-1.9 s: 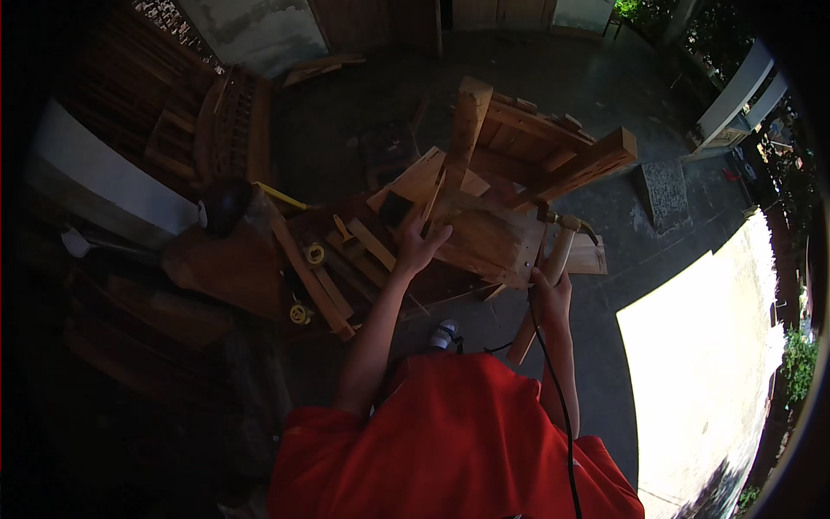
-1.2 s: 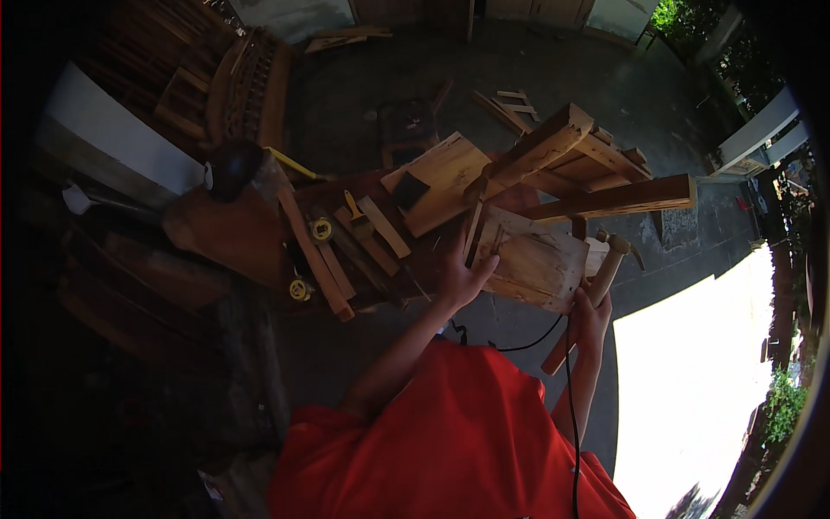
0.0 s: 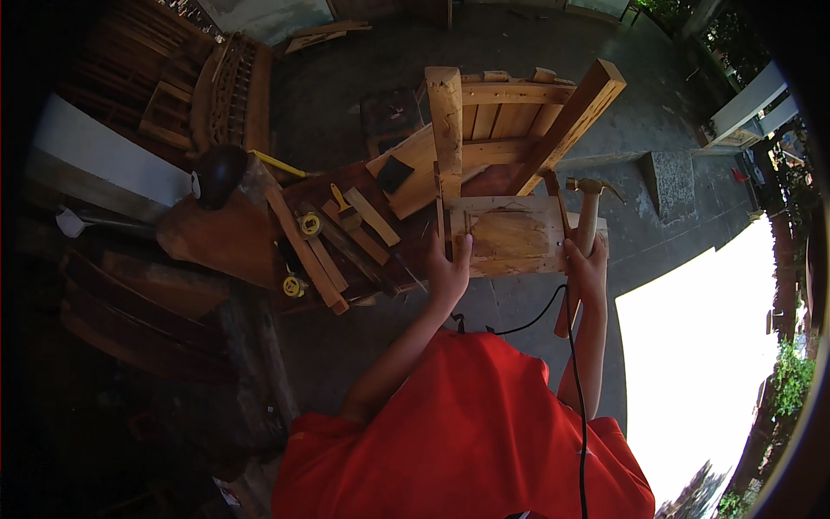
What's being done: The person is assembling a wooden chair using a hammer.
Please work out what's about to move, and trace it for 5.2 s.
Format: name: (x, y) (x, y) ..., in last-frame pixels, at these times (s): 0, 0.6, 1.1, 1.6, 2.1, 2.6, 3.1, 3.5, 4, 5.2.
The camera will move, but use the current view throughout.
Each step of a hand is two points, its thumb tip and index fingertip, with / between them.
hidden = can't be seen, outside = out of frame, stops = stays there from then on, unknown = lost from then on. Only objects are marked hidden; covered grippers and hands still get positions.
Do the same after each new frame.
claw hammer with wooden handle: (585, 236) (578, 236) (574, 238) (574, 253) (576, 249) (584, 261) (539, 238) (499, 184) (522, 235) (510, 247)
wooden chair frame with flat panel: (503, 218) (499, 215) (494, 213) (498, 216) (498, 211) (501, 215) (524, 205) (524, 205) (524, 205) (500, 210)
slatted wooden seat panel: (498, 121) (486, 125) (480, 123) (480, 126) (475, 124) (467, 126) (487, 120) stops
left hand: (470, 238)/(449, 216) (488, 282)/(449, 216) (484, 281)/(452, 224) (485, 280)/(453, 225) (487, 275)/(456, 227) (479, 274)/(458, 232) (558, 251)/(556, 227) (522, 170)/(526, 180) (554, 259)/(563, 233) (550, 271)/(552, 238)
right hand: (567, 241)/(571, 235) (560, 240)/(565, 232) (557, 238)/(562, 228) (552, 266)/(561, 243) (555, 257)/(564, 237) (570, 261)/(574, 251) (537, 269)/(561, 231) (570, 258)/(579, 247) (519, 255)/(518, 242) (517, 248)/(519, 234)

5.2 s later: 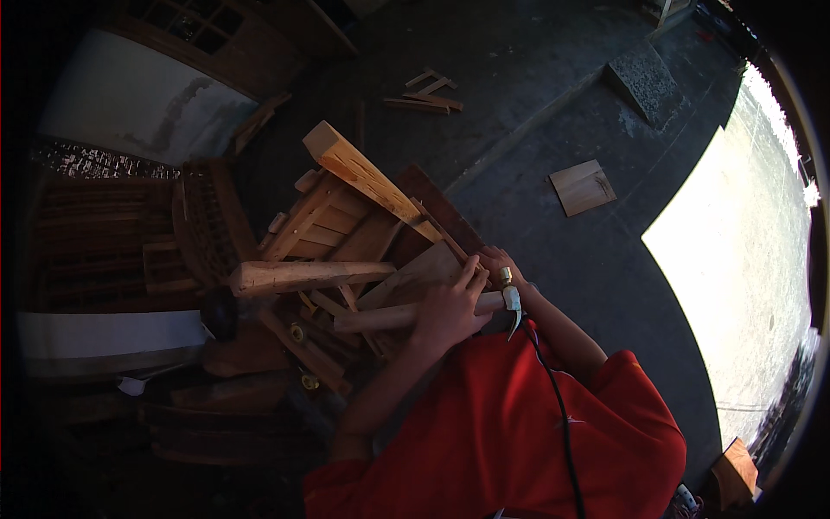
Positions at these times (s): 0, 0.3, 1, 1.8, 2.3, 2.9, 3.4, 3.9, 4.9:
claw hammer with wooden handle: (434, 310) (433, 310) (398, 272) (600, 218) (618, 259) (578, 294) (586, 292) (571, 296) (554, 292)
wooden chair frame with flat panel: (412, 275) (412, 276) (335, 292) (411, 285) (413, 286) (411, 289) (408, 288) (408, 285) (406, 281)
left hand: (491, 312)/(481, 275) (497, 303)/(482, 268) (429, 267)/(435, 251) (474, 344)/(431, 288) (449, 322)/(431, 282) (448, 314)/(429, 280) (464, 328)/(442, 305) unknown
right hand: (476, 277)/(472, 262) (482, 271)/(475, 251) (469, 338)/(448, 278) (587, 244)/(580, 222) (617, 242)/(597, 236) (573, 273)/(555, 275) (582, 273)/(565, 275) (564, 278)/(549, 284) (549, 269)/(533, 283)

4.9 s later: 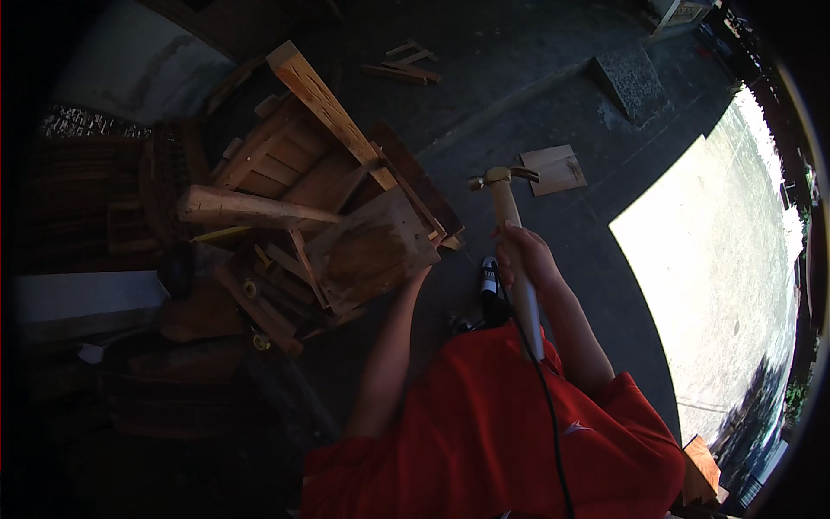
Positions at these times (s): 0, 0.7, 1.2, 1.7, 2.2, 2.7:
claw hammer with wooden handle: (515, 247) (527, 248) (517, 258) (508, 266) (515, 247) (517, 246)
wooden chair frame with flat panel: (363, 236) (380, 222) (364, 230) stops
left hand: (452, 244)/(439, 226) (433, 263)/(430, 265) (324, 285)/(305, 271) (341, 272)/(321, 259) stops
right hand: (510, 222)/(492, 236) (522, 226)/(507, 236) (510, 236)/(495, 248) (501, 246)/(488, 258) (508, 222)/(492, 232) (512, 222)/(496, 231)

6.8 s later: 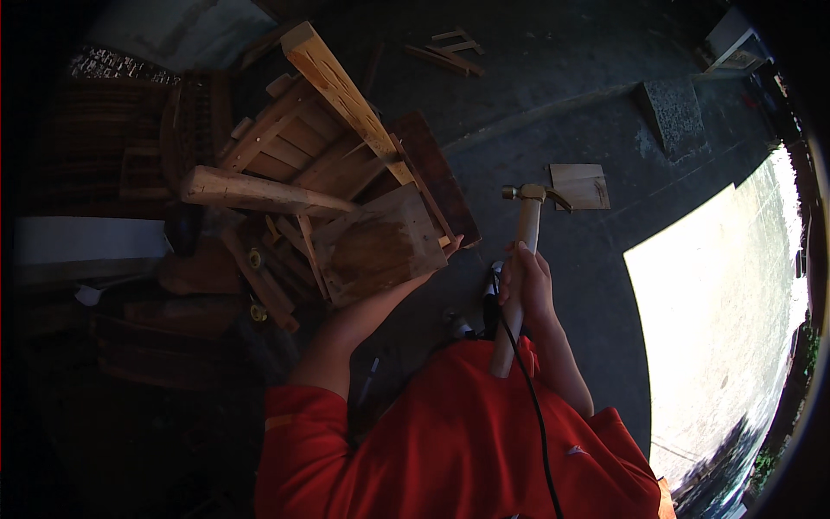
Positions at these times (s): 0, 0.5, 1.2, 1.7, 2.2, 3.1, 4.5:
claw hammer with wooden handle: (521, 263) (497, 275) (554, 275) (514, 291) (498, 292) (530, 264) (482, 164)
slatted wooden seat panel: (290, 149) (290, 149) (290, 149) (290, 149) (290, 149) (290, 149) (420, 140)
right hand: (524, 243)/(505, 249) (500, 257)/(484, 267) (554, 255)/(538, 257) (507, 272)/(497, 276) (486, 284)/(480, 285) (526, 246)/(515, 251) (467, 146)/(463, 158)

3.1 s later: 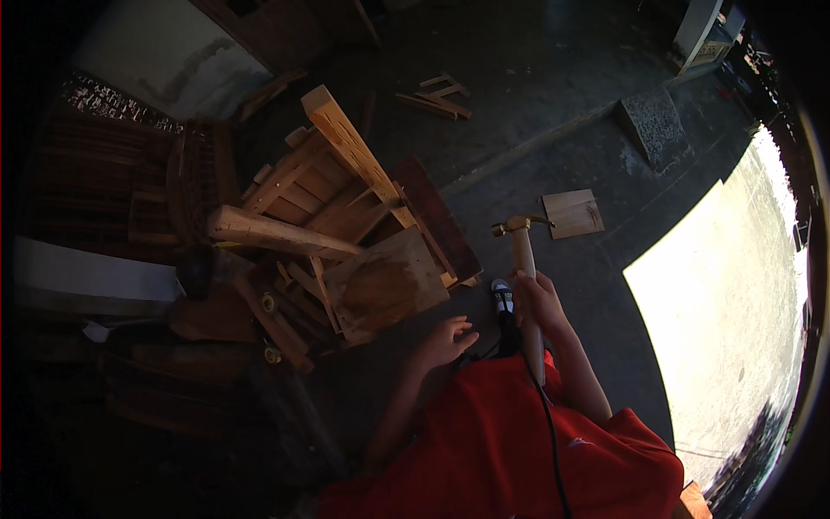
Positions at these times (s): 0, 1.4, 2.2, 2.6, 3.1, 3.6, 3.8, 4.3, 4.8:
claw hammer with wooden handle: (527, 285) (471, 170) (445, 136) (490, 119) (551, 149) (631, 183) (618, 185) (552, 133) (440, 77)
slatted wooden seat panel: (309, 191) (416, 185) (419, 164) (419, 164) (419, 164) (436, 207) (428, 208) (446, 135) (384, 79)
left hand: (475, 332)/(468, 322) (380, 181)/(369, 176) (447, 112)/(440, 110) (476, 208)/(480, 213) (486, 217)/(492, 224) (455, 229)/(464, 240) (450, 229)/(452, 238) (486, 180)/(496, 189) (428, 111)/(430, 125)
right hand: (521, 270)/(511, 276) (459, 186)/(457, 198) (454, 185)/(444, 189) (496, 163)/(500, 172) (554, 154)/(555, 161) (604, 173)/(607, 180) (594, 173)/(598, 181) (550, 136)/(553, 142) (446, 93)/(447, 97)

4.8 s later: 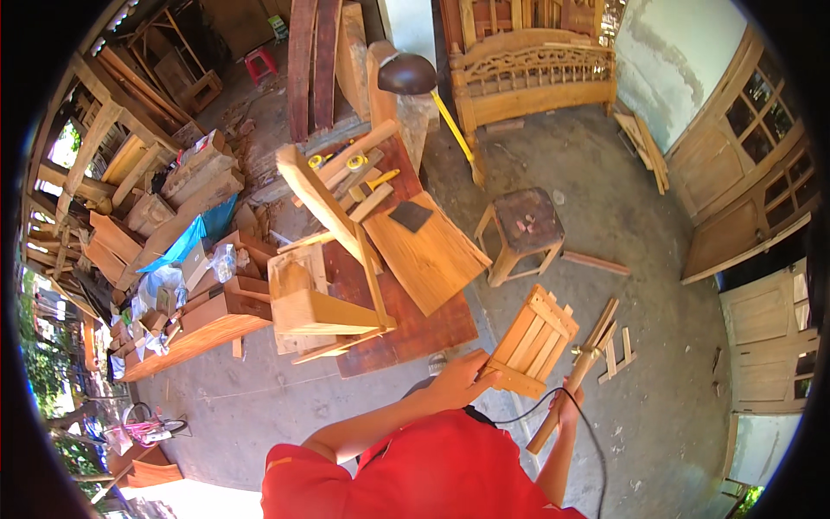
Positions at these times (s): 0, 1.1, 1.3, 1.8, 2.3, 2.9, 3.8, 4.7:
claw hammer with wooden handle: (569, 387) (382, 201) (380, 194) (385, 211) stops
slatted wooden seat panel: (533, 341) (435, 236) (431, 241) (461, 280) (467, 282) (458, 244) (449, 203) (461, 270)
left hand: (499, 376)/(488, 372) (460, 333)/(442, 330) (455, 338)/(438, 334) (464, 338)/(448, 340) (470, 343)/(453, 337) (454, 309)/(444, 304) (474, 258)/(433, 231) (441, 315)/(431, 317)
right hand: (567, 380)/(565, 379) (397, 240)/(385, 221) (401, 225)/(397, 203) (449, 242)/(449, 244) (462, 219)/(456, 222) (485, 236)/(473, 235) (488, 230)/(483, 204) (486, 200)/(493, 202)

